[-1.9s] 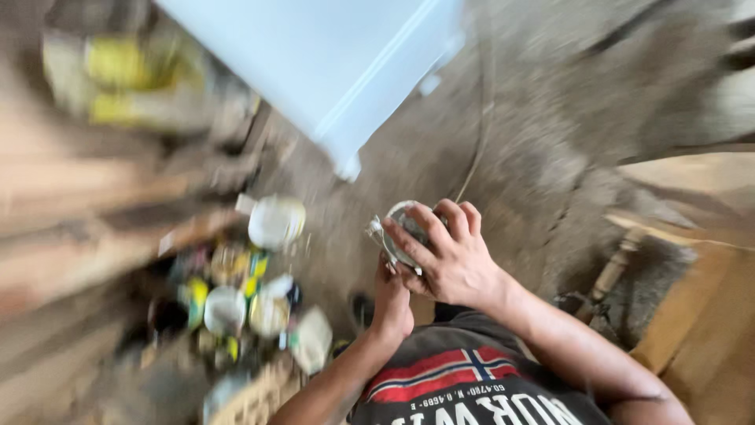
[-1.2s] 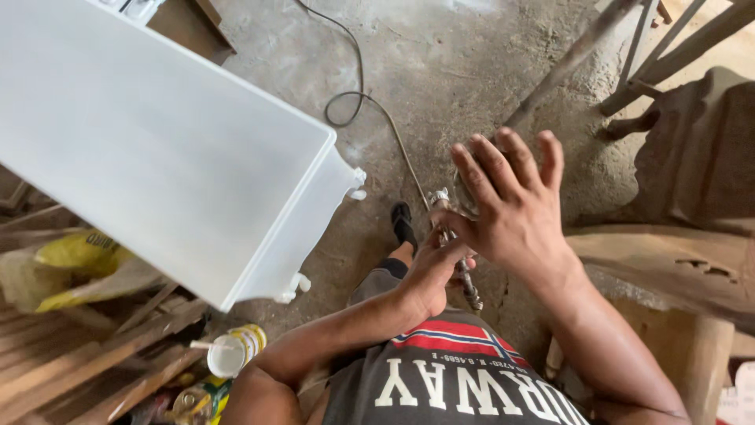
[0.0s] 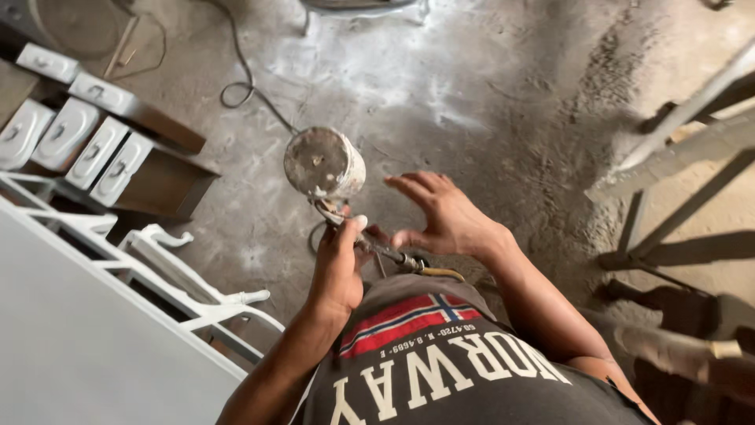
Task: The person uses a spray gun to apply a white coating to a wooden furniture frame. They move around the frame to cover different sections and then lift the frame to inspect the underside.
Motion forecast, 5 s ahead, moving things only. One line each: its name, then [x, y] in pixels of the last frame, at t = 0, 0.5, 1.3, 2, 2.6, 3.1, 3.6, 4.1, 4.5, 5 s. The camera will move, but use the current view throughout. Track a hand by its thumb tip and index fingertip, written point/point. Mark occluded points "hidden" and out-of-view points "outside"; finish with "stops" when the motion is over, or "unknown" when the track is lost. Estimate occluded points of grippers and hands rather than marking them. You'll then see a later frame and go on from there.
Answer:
metal spray gun with paint cup: [333, 201] [303, 82] outside outside outside outside outside outside outside outside
yellow air hose: [442, 273] [341, 131] outside outside outside outside outside outside outside outside
left hand: [358, 219]/[359, 206] [317, 98]/[325, 106] outside [209, 12]/[211, 18] outside outside outside outside outside outside
right hand: [390, 250]/[386, 175] [333, 142]/[319, 114] outside outside outside outside outside outside outside outside

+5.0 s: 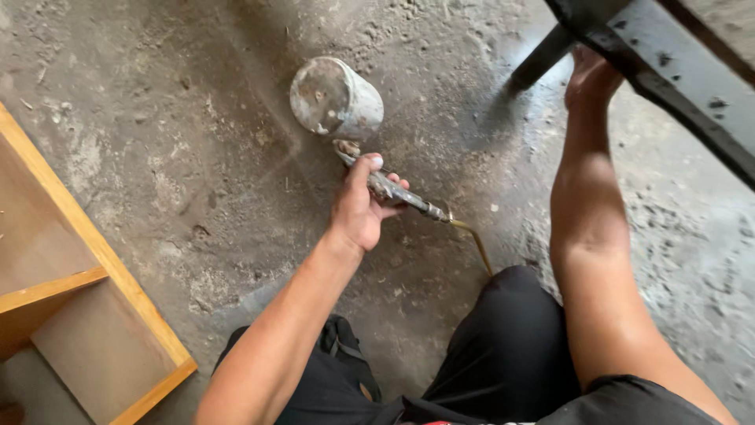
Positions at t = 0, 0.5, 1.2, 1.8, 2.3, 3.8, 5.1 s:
metal spray gun with paint cup: [350, 150] [351, 155] [350, 156] [354, 162] [352, 149] outside outside
yellow air hose: [478, 242] [482, 236] [488, 235] [492, 245] [472, 248] outside outside
left hand: [372, 161]/[375, 158] [372, 174]/[375, 164] [370, 174]/[374, 161] [374, 180]/[379, 165] [375, 171]/[371, 164] [484, 225]/[493, 204] [538, 396]/[544, 376]
right hand: [628, 28]/[605, 11] [603, 32]/[573, 23] [608, 24]/[572, 35] [603, 20]/[558, 25] [501, 112]/[489, 119] outside/[511, 411] outside/[598, 422]

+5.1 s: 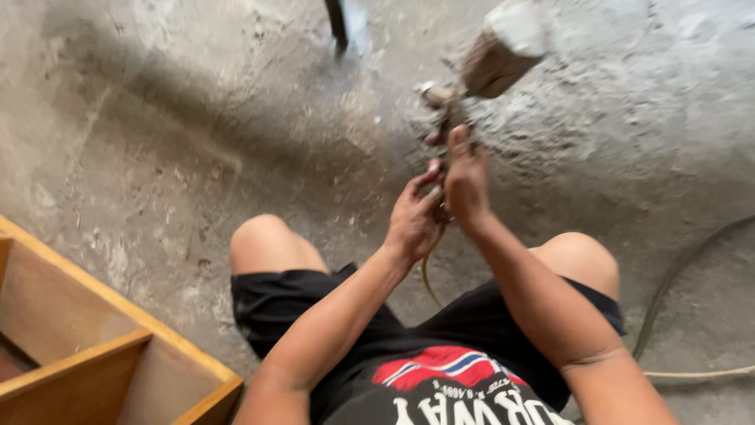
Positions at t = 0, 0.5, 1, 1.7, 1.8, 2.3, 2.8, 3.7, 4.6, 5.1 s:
metal spray gun with paint cup: [460, 106] [386, 79] [377, 81] [396, 63] [396, 64] [391, 53] [334, 102] [389, 63] [377, 69] [388, 78]
yellow air hose: [428, 283] [334, 254] [335, 218] [377, 228] [376, 231] [377, 214] [369, 232] [372, 216] [356, 214] [358, 214]
left hand: [436, 192]/[436, 179] [383, 157]/[390, 154] [369, 151]/[377, 148] [341, 159]/[335, 146] [343, 158]/[337, 145] [346, 140]/[339, 122] [332, 127]/[333, 115] [332, 141]/[324, 111] [354, 130]/[355, 121] [374, 123]/[380, 122]
right hand: [458, 130]/[432, 147] [364, 94]/[359, 102] [356, 91]/[351, 96] [405, 71]/[392, 87] [406, 78]/[394, 94] [391, 65]/[384, 72] [345, 147]/[343, 135] [400, 61]/[388, 68] [393, 60]/[377, 65] [394, 70]/[380, 72]

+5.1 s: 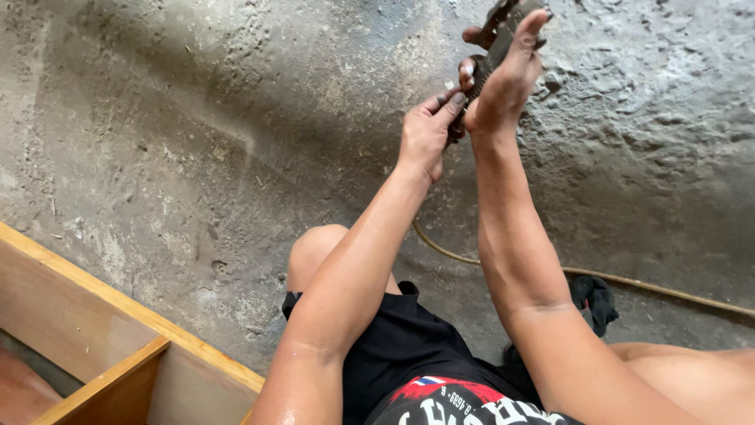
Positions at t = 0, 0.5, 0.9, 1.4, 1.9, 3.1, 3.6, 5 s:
metal spray gun with paint cup: [503, 29] [501, 17] [430, 36] [430, 18] [424, 18] [413, 23] [523, 21] hidden
yellow air hose: [448, 253] [461, 239] [429, 268] [414, 256] [409, 250] [413, 228] [429, 244] [414, 228]
left hand: [459, 98]/[466, 93] [451, 70]/[443, 65] [416, 99]/[400, 65] [351, 100]/[336, 73] [344, 100]/[331, 73] [351, 93]/[334, 69] [355, 91]/[339, 66] [298, 92]/[286, 70]
right hand: [543, 25]/[496, 20] outside/[498, 0] [427, 63]/[428, 70] [416, 43]/[435, 52] [408, 41]/[427, 45] [398, 9]/[406, 10] [509, 14]/[509, 7] [340, 33]/[348, 36]

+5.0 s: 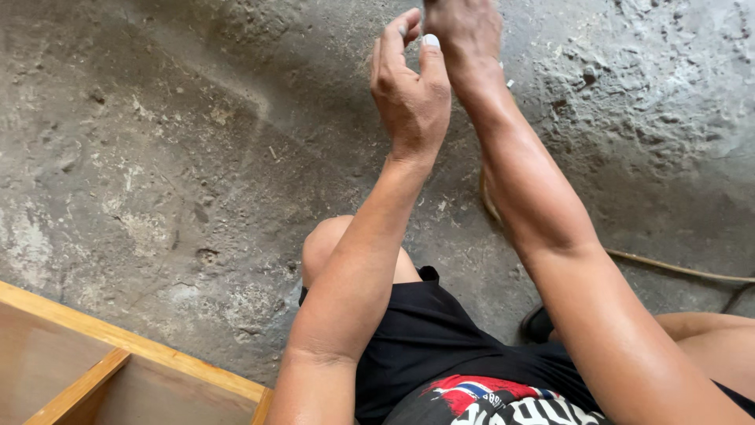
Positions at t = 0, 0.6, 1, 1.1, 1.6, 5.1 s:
metal spray gun with paint cup: hidden [518, 6] [566, 8] outside outside outside
yellow air hose: [488, 207] [495, 221] [507, 247] [530, 240] [607, 271] [647, 259]
left hand: [429, 42]/[419, 14] [488, 43]/[479, 20] [515, 45]/[508, 19] [541, 52]/[536, 21] [674, 81]/[691, 25] outside
right hand: outside [500, 4]/[524, 1] [557, 31]/[551, 40] [609, 13]/[596, 27] outside [693, 16]/[682, 32]

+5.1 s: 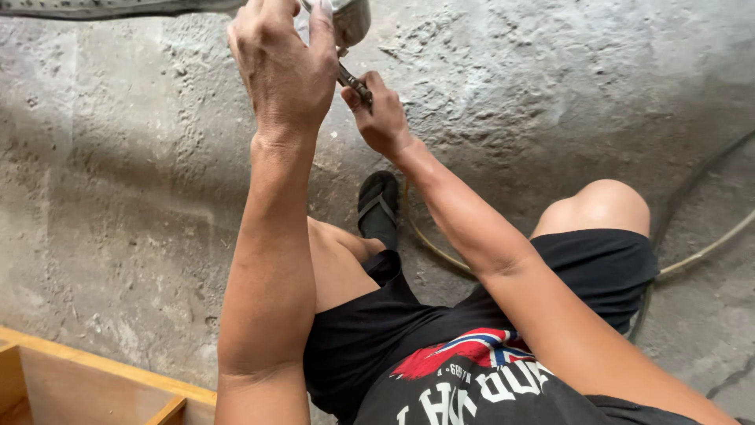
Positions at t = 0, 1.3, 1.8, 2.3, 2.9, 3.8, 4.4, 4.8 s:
metal spray gun with paint cup: [344, 65] outside outside outside outside outside outside outside
yellow air hose: [434, 250] [563, 155] [587, 166] [540, 180] [513, 151] [560, 161] [623, 164] [608, 162]
left hand: [328, 2]/outside [683, 31]/outside outside outside outside outside outside outside
right hand: [359, 89]/[367, 96] outside outside/[744, 4] outside outside outside outside outside

